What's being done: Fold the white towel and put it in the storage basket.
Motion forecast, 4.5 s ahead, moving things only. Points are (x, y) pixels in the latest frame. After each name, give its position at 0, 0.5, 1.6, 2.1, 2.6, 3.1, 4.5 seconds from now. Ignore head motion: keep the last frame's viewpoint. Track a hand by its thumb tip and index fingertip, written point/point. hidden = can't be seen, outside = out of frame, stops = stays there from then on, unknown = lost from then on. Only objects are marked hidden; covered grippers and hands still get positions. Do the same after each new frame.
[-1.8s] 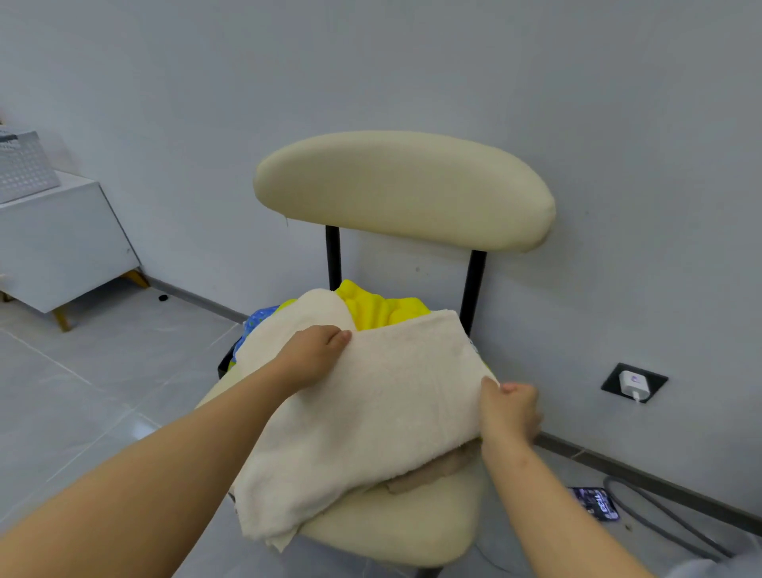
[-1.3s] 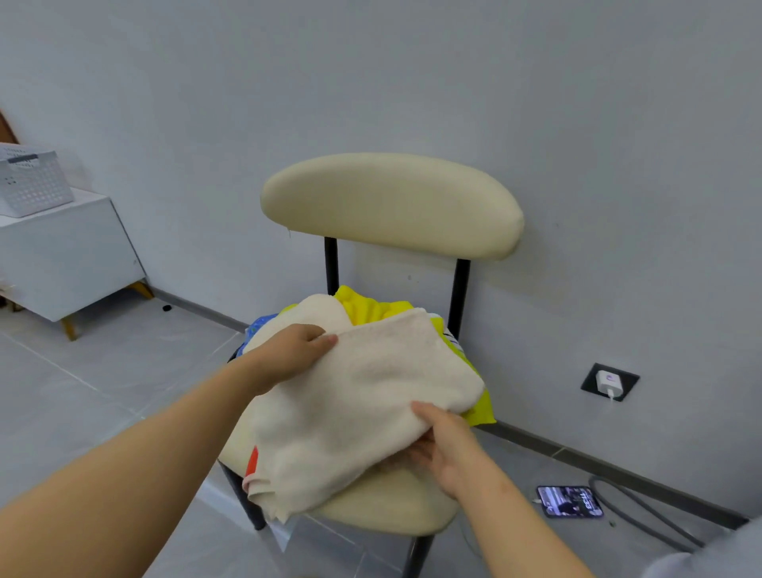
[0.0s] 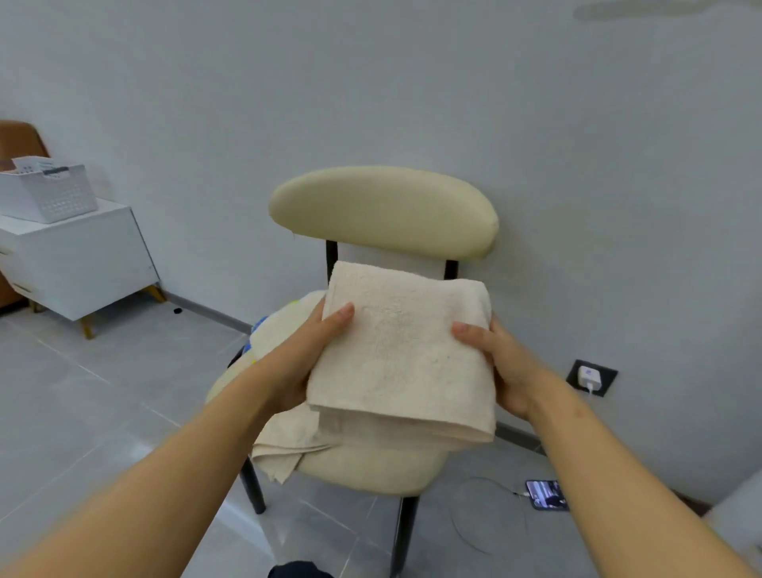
folded cream-white towel: (405, 355) (375, 404) (375, 408) (384, 398) (380, 385) (370, 419) (285, 341)
left hand: (356, 304)/(362, 291) (351, 385)/(345, 349) (340, 391)/(321, 394) (348, 361)/(351, 374) (346, 359)/(363, 369) (350, 381)/(342, 375) (252, 320)/(246, 296)
right hand: (449, 329)/(441, 302) (396, 395)/(411, 370) (404, 397)/(403, 391) unknown

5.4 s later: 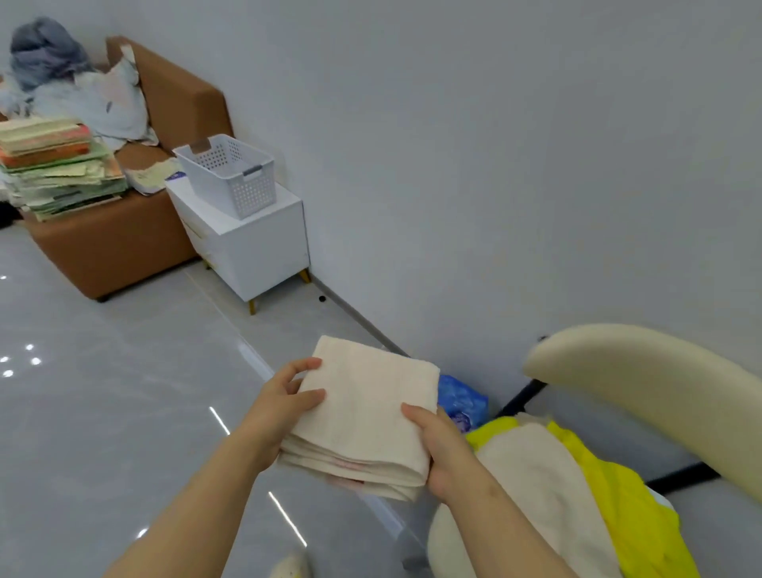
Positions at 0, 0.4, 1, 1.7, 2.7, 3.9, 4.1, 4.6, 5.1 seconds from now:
folded cream-white towel: (367, 411) (246, 273) (200, 140) (206, 126) (225, 172) (218, 129) (216, 124) hidden hidden
left hand: (324, 384)/(325, 359) (220, 261)/(217, 248) (183, 139)/(182, 129) (195, 129)/(202, 119) (212, 170)/(224, 170) (233, 134)/(240, 133) (248, 144)/(252, 147) (288, 225)/(287, 224) (420, 351)/(419, 347)
right hand: (396, 411)/(397, 398) (282, 283)/(289, 283) (225, 154)/(232, 155) (226, 144)/(232, 148) (230, 189)/(245, 197) (241, 159)/(243, 158) (251, 161)/(251, 156) (276, 243)/(276, 236) (391, 393)/(390, 383)

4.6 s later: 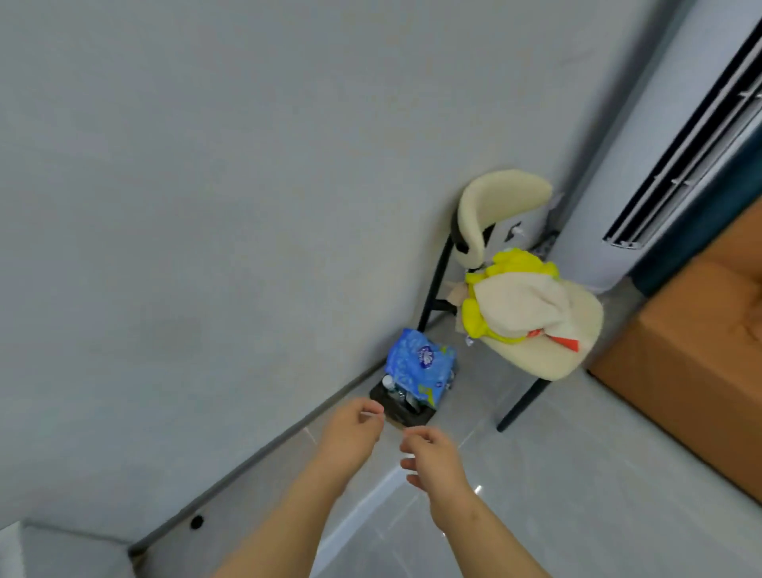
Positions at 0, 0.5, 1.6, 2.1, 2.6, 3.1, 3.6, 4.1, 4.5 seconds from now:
cream-white towel with red print: (522, 305) (522, 305) (522, 305) (522, 305) (521, 318) (539, 316) (561, 306) (574, 299) (586, 285)
cream padded chair with black legs: (494, 205) (494, 205) (494, 205) (494, 205) (494, 205) (515, 215) (552, 213) (587, 212) (587, 212)
left hand: (378, 417)/(385, 414) (540, 301)/(547, 297) (577, 291)/(579, 289) (573, 308)/(557, 307) (570, 320)/(566, 322) (588, 313)/(579, 314) (604, 294)/(599, 301) (607, 286)/(616, 287) (630, 269)/(626, 274)
right hand: (406, 440)/(400, 438) (578, 329)/(576, 326) (602, 284)/(604, 285) (582, 296)/(581, 293) (578, 309)/(579, 306) (585, 300)/(576, 297) (596, 287)/(596, 289) (614, 286)/(602, 271) (613, 257)/(623, 254)

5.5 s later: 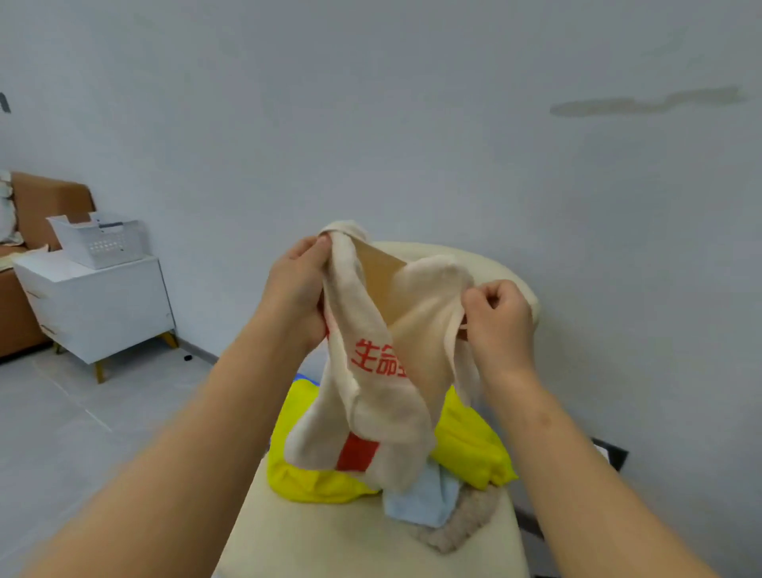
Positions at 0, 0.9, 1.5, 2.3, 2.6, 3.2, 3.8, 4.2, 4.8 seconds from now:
cream-white towel with red print: (379, 355) (414, 381) (363, 363) (368, 271) (379, 395) (369, 455) (370, 469) (365, 482) (379, 475)
left hand: (330, 239)/(346, 241) (381, 270)/(375, 208) (347, 209)/(359, 216) outside/(288, 12) (350, 273)/(358, 293) (346, 406)/(375, 369) (352, 373)/(340, 354) (337, 415)/(338, 416) (349, 381)/(349, 388)
right hand: (465, 291)/(472, 300) (412, 200)/(407, 211) (381, 323)/(377, 310) outside/(475, 26) (445, 270)/(459, 276) (425, 364)/(429, 376) (428, 382)/(442, 362) (426, 432)/(430, 436) (455, 392)/(450, 402)

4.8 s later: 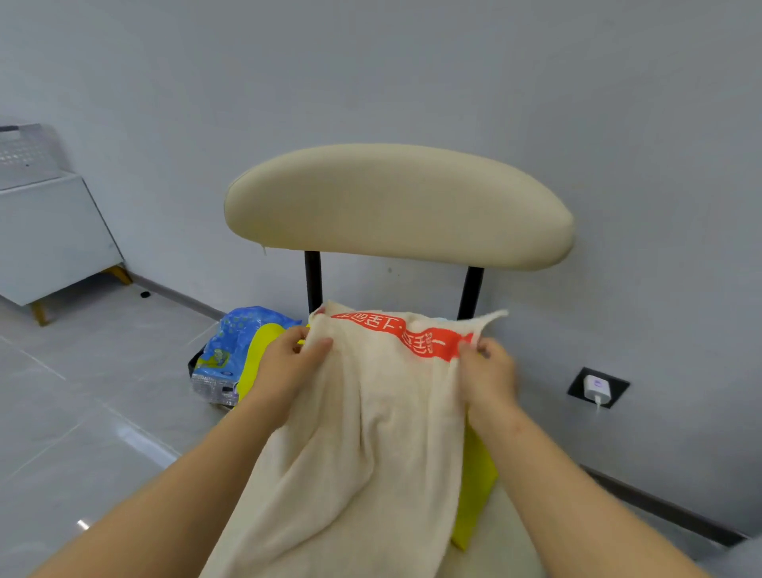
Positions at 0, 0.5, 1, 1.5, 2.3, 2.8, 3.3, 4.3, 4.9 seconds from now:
cream-white towel with red print: (369, 441) (365, 455) (354, 490) (369, 484) (379, 430) (377, 425) (375, 456) (404, 447) (391, 414)
left hand: (326, 333)/(328, 342) (318, 398)/(295, 389) (282, 500)/(265, 506) (312, 486)/(312, 453) (301, 483)/(304, 468) (330, 536)/(334, 488) (334, 548)/(311, 544) (351, 367)/(358, 340) (321, 418)/(287, 387)
right hand: (461, 340)/(457, 354) (435, 403)/(459, 392) (388, 544)/(400, 546) (423, 529)/(416, 519) (442, 481)/(437, 498) (391, 535)/(413, 520) (406, 561)/(411, 565) (486, 366)/(484, 354) (455, 451)/(485, 442)

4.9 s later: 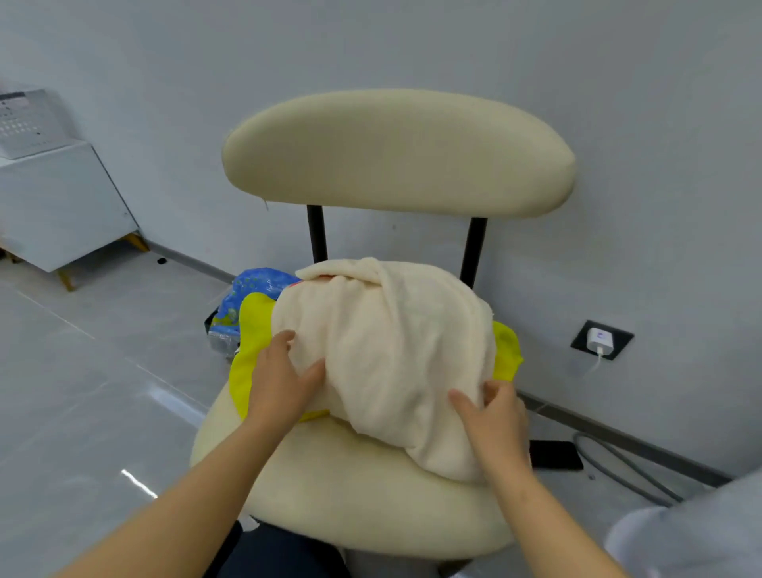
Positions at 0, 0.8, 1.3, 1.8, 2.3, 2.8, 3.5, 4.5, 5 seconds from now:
cream-white towel with red print: (391, 358) (397, 396) (385, 412) (388, 413) (391, 403) (389, 405) (391, 422) (388, 414) (390, 415)
left hand: (323, 360)/(291, 333) (268, 380)/(260, 374) (318, 406)/(276, 376) (324, 339)/(299, 328) (348, 333)/(335, 306) (319, 309)/(314, 323) (304, 375)/(306, 376) (282, 321)/(287, 315) (271, 294)/(281, 315)
right hand: (451, 391)/(482, 385) (528, 449)/(483, 400) (458, 414)/(473, 399) (462, 369)/(473, 369) (461, 331)/(461, 329) (474, 319)/(476, 308) (476, 384)/(479, 359) (505, 324)/(505, 332) (494, 322)/(490, 328)

